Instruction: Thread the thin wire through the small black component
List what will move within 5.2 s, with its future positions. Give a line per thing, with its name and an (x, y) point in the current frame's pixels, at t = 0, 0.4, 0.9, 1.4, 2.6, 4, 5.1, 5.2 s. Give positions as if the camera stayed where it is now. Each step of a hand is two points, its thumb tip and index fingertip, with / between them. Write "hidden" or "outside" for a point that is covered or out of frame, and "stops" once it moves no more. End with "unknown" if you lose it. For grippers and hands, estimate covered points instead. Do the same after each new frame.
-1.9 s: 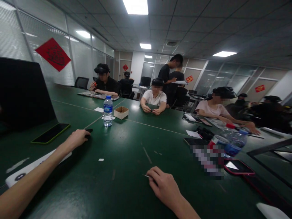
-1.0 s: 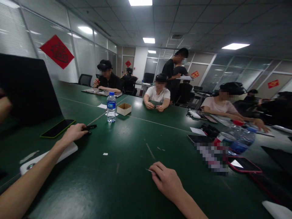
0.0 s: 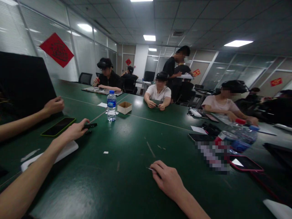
small black component: hidden hidden hidden hidden hidden hidden (109, 139) (114, 141)
left hand: (88, 128)/(89, 124) (89, 129)/(92, 126) (90, 132)/(92, 128) (90, 131)/(92, 128) (89, 134)/(92, 131) (80, 130)/(85, 127) (105, 140)/(109, 138) (110, 142)/(115, 141)

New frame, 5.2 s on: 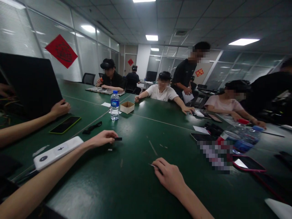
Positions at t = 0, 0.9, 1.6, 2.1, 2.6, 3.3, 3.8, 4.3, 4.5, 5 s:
thin metal wire: (152, 165) (152, 168) (156, 170) (156, 171) (156, 170) (155, 163) (155, 161) (155, 160) stops
small black component: (118, 139) (135, 161) (154, 163) (153, 165) (154, 166) (153, 160) (150, 159) (150, 157) stops
left hand: (114, 140)/(118, 139) (131, 159)/(136, 158) (154, 165)/(154, 162) (150, 166)/(155, 164) (152, 168)/(158, 169) (153, 162)/(155, 160) (155, 160)/(158, 161) (154, 160)/(160, 156) (154, 157)/(160, 155) (153, 158)/(157, 157)
right hand: (157, 167)/(153, 165) (157, 169)/(153, 165) (161, 167)/(156, 162) (161, 170)/(155, 163) (160, 171)/(157, 165) (160, 164)/(161, 169) (159, 164)/(160, 167) (161, 162)/(161, 166) (161, 161)/(161, 165) (162, 160)/(161, 163)

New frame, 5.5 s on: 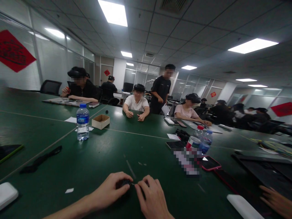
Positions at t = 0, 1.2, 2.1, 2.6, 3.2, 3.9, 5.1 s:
thin metal wire: (133, 184) (136, 183) (134, 179) (134, 177) stops
small black component: (126, 183) (127, 184) (122, 174) (125, 173) (124, 175) stops
left hand: (129, 186)/(134, 181) (129, 193)/(135, 185) (128, 177)/(129, 172) (126, 175)/(130, 169) (127, 179)/(131, 171) stops
right hand: (139, 184)/(138, 187) (142, 187)/(140, 188) (142, 185)/(137, 181) (139, 185)/(135, 176) (139, 184)/(136, 179) (141, 185)/(136, 176) (140, 185)/(135, 175)

